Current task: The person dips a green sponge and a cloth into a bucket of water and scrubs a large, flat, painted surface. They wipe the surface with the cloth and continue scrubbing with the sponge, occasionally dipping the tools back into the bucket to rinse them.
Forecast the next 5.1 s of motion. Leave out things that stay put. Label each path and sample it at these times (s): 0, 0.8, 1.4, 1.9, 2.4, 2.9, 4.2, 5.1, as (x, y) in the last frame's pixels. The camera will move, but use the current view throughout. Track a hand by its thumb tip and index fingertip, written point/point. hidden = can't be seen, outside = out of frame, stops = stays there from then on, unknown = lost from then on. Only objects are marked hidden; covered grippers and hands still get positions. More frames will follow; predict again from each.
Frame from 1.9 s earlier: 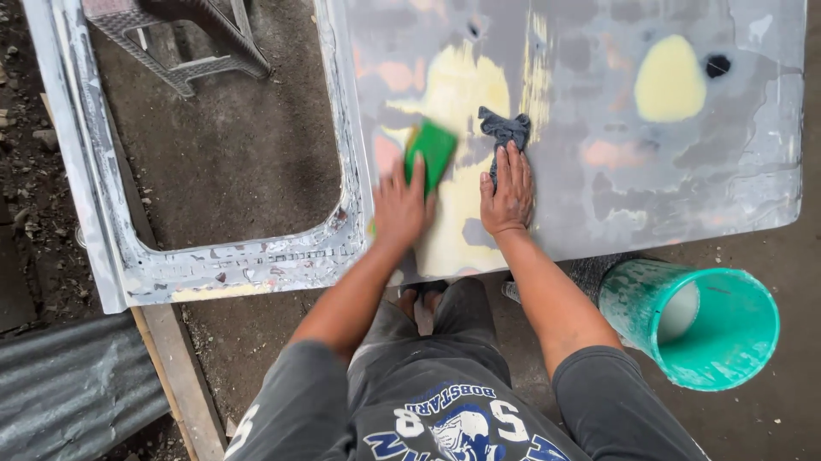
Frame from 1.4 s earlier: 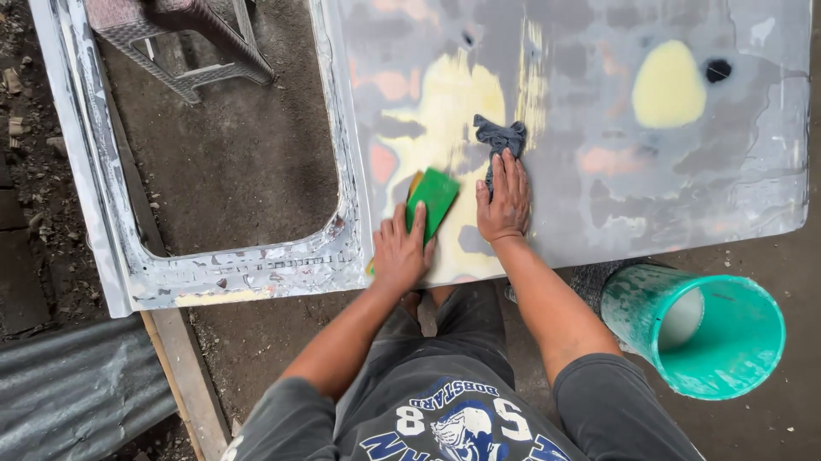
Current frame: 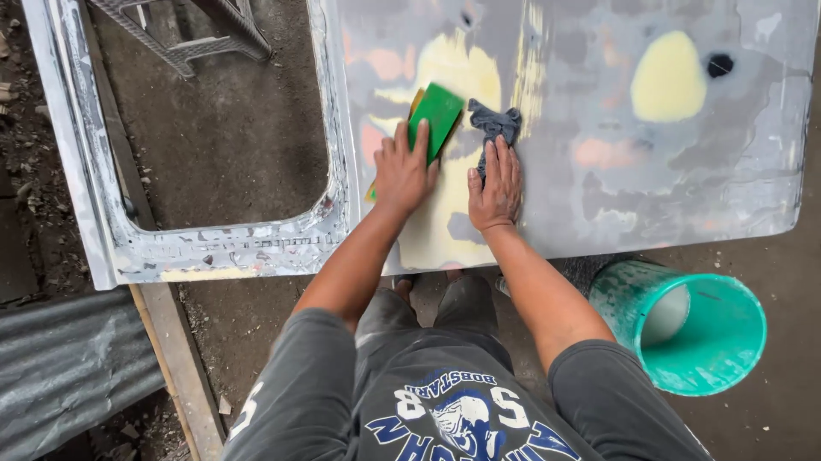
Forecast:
green sanding block sponge: (421, 137) (400, 197) (426, 186) (456, 139) (470, 129) (493, 133) (477, 178) (404, 165)
gray and yellow cloth: (496, 129) (497, 129) (498, 137) (545, 134) (545, 133) (551, 131) (546, 131) (516, 120)
left hand: (434, 166)/(421, 120) (410, 223)/(401, 180) (436, 215)/(427, 172) (468, 168)/(452, 124) (487, 155)/(465, 118) (510, 155)/(492, 116) (493, 201)/(474, 163) (424, 185)/(401, 147)
right hand: (472, 170)/(491, 143) (474, 168)/(492, 141) (484, 183)/(493, 157) (533, 174)/(546, 146) (530, 174)/(543, 145) (528, 175)/(543, 144) (522, 177)/(540, 145) (486, 161)/(509, 126)

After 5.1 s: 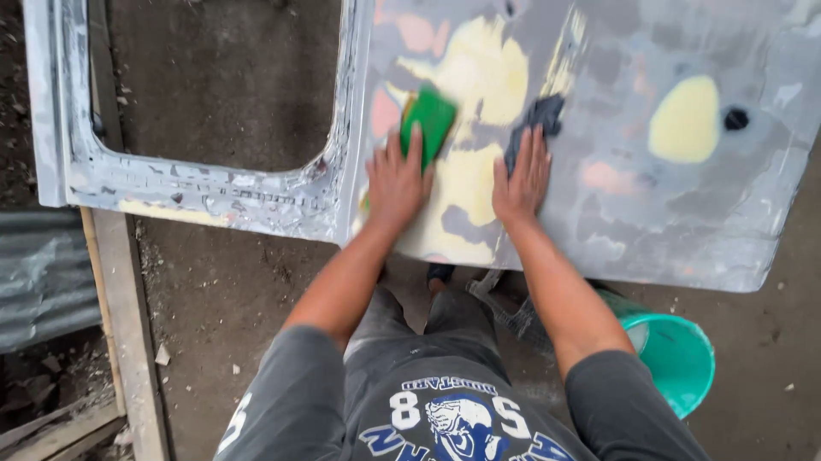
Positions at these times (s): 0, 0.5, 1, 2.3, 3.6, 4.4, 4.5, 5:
green sanding block sponge: (414, 145) (309, 167) (318, 166) (348, 172) (392, 55) (392, 109) (388, 149) (386, 138)
gray and yellow cloth: (538, 125) (410, 101) (499, 151) (464, 108) (462, 114) (455, 116) (454, 116) (526, 33)
left hand: (431, 171)/(417, 125) (334, 191)/(295, 161) (340, 184)/(304, 152) (366, 187)/(339, 151) (410, 90)/(390, 37) (406, 144)/(390, 93) (401, 172)/(387, 123) (399, 168)/(382, 118)
right hand: (497, 161)/(530, 130) (378, 166)/(388, 120) (487, 172)/(508, 139) (434, 133)/(457, 103) (435, 136)/(457, 107) (440, 136)/(457, 108) (440, 136)/(455, 107) (497, 38)/outside

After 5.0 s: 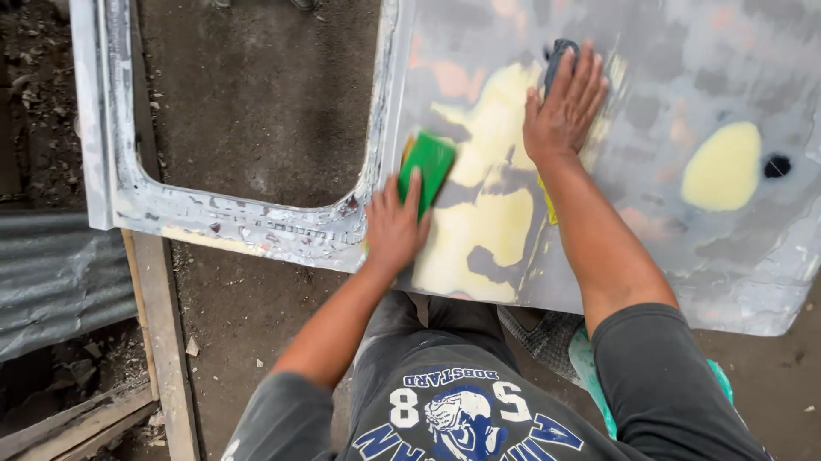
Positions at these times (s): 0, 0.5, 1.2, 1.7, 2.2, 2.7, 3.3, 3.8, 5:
green sanding block sponge: (417, 187) (334, 254) (334, 263) (337, 268) (345, 266) (353, 264) (388, 268) (455, 158) (459, 188)
gray and yellow cloth: (561, 74) (558, 123) (558, 123) (558, 123) (558, 123) (558, 123) (558, 123) (575, 121) (585, 129)
left hand: (428, 215)/(414, 169) (354, 277)/(323, 243) (352, 287)/(324, 250) (353, 290)/(327, 253) (360, 288)/(335, 250) (368, 287)/(344, 248) (401, 290)/(380, 252) (470, 182)/(456, 142) (469, 215)/(457, 176)
right hand: (532, 89)/(572, 51) (420, 144)/(441, 87) (377, 289)/(394, 240) (414, 230)/(433, 181) (412, 239)/(442, 186) (401, 295)/(428, 244) (470, 212)/(485, 171) (547, 202)/(577, 170) (553, 210)/(580, 180)

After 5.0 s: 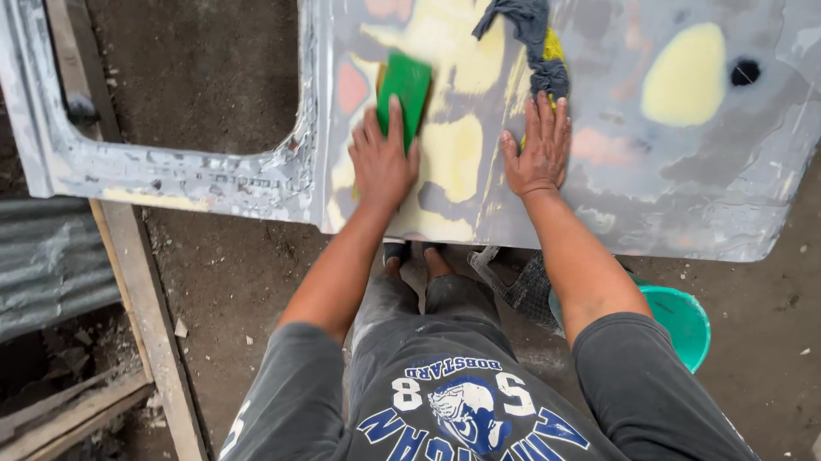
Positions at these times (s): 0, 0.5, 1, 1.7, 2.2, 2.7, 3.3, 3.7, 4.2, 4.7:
green sanding block sponge: (398, 114) (386, 93) (374, 125) (402, 104) (394, 178) (380, 205) (399, 183) (393, 187) (390, 142) (403, 114)
gray and yellow cloth: (539, 49) (484, 121) (484, 92) (520, 136) stops
left hand: (414, 145)/(392, 98) (408, 119)/(382, 74) (396, 147)/(369, 104) (420, 130)/(402, 81) (406, 203)/(396, 159) (393, 230)/(386, 188) (408, 210)/(400, 167) (404, 216)/(397, 172) (403, 172)/(393, 124) (414, 148)/(405, 96)
right hand: (505, 136)/(531, 99) (447, 188)/(440, 162) (428, 133)/(455, 73) (475, 158)/(503, 121) stops

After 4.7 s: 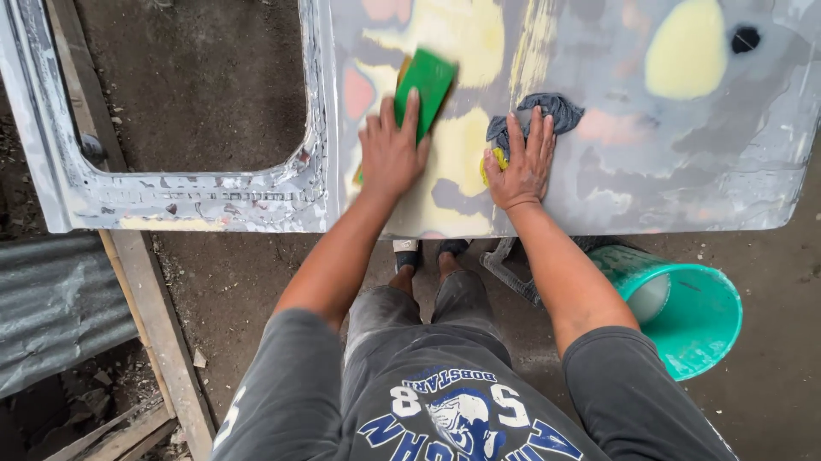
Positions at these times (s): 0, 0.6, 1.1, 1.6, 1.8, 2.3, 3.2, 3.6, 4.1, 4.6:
green sanding block sponge: (412, 110) (413, 131) (396, 106) (402, 91) (401, 188) (404, 148) (406, 117) (410, 200) (394, 175) (594, 293)
gray and yellow cloth: (530, 124) (528, 120) (530, 121) (529, 122) (531, 121) (529, 121) (531, 120) (531, 123) (448, 196) (694, 364)
left hand: (426, 143)/(413, 92) (427, 160)/(414, 113) (411, 136)/(395, 84) (415, 132)/(400, 79) (410, 218)/(401, 173) (414, 178)/(404, 131) (417, 147)/(407, 97) (416, 230)/(416, 186) (402, 205)/(393, 157) (602, 304)/(606, 269)
right hand: (487, 152)/(512, 113) (486, 151)/(511, 112) (488, 149)/(511, 111) (487, 149)/(511, 111) (487, 148)/(511, 111) (488, 149)/(511, 112) (489, 150)/(512, 113) (493, 149)/(509, 117) (445, 247)/(436, 225) (698, 364)/(721, 359)

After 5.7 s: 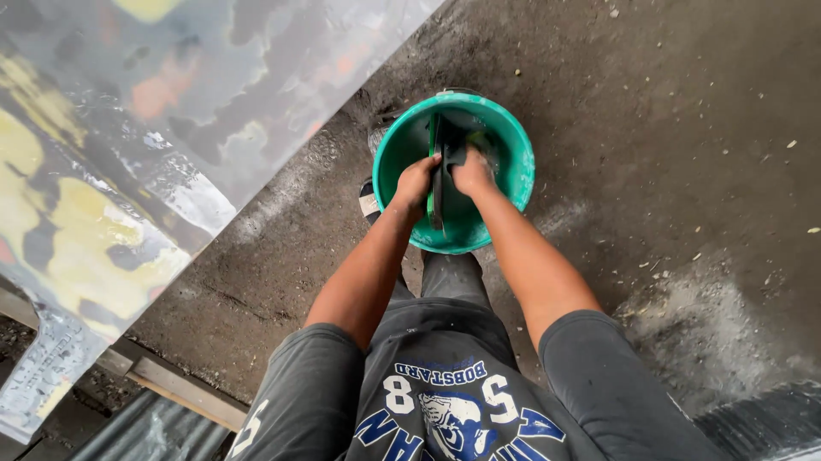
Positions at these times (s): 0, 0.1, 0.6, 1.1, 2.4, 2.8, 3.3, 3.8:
green sanding block sponge: (436, 173) (435, 173) (427, 180) (452, 187) (423, 185) (416, 148) (114, 148) (197, 89)
gray and yellow cloth: (473, 143) (472, 149) (461, 183) (468, 165) (465, 204) (412, 133) (164, 100) (117, 88)
left hand: (437, 155)/(446, 161) (434, 154)/(441, 166) (429, 159)/(438, 167) (446, 170)/(464, 175) (423, 169)/(416, 161) (404, 136)/(433, 137) (121, 142)/(88, 143) (166, 138)/(97, 80)
right hand: (455, 160)/(465, 141) (452, 162)/(468, 132) (467, 189)/(468, 182) (459, 161)/(480, 157) (486, 210)/(480, 186) (422, 135)/(428, 109) (238, 69)/(242, 26) (193, 88)/(194, 69)

